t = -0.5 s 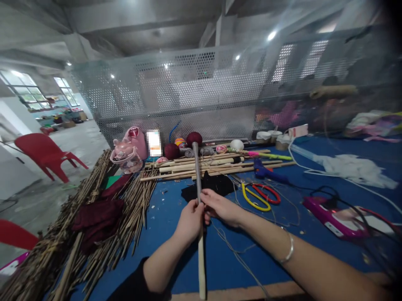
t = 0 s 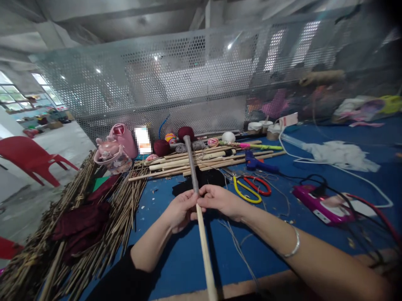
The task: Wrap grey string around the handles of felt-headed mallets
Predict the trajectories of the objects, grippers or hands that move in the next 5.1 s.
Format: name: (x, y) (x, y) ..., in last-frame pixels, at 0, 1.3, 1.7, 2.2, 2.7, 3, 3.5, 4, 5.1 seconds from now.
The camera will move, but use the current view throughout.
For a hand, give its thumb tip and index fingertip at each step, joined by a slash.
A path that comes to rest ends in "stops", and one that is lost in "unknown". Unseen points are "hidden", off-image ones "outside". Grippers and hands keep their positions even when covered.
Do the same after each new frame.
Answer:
wooden mallet with maroon felt head and grey-wrapped handle: (197, 192) (192, 196) (190, 198) (191, 197) (190, 199) (190, 199) (191, 194) (191, 193) (196, 195)
thin grey string: (236, 238) (229, 243) (228, 245) (229, 245) (228, 245) (228, 244) (230, 240) (226, 237) (232, 237)
left hand: (200, 195)/(204, 194) (197, 194)/(195, 191) (196, 195)/(194, 187) (197, 195)/(194, 189) (197, 197)/(195, 192) (196, 194)/(192, 195) (198, 192)/(196, 189) (199, 193)/(196, 189) (204, 194)/(198, 194)
right hand: (195, 201)/(198, 198) (193, 210)/(195, 215) (191, 215)/(196, 219) (192, 217)/(197, 219) (189, 219)/(197, 220) (189, 216)/(198, 218) (192, 212)/(202, 215) (190, 213)/(200, 216) (193, 214)/(203, 213)

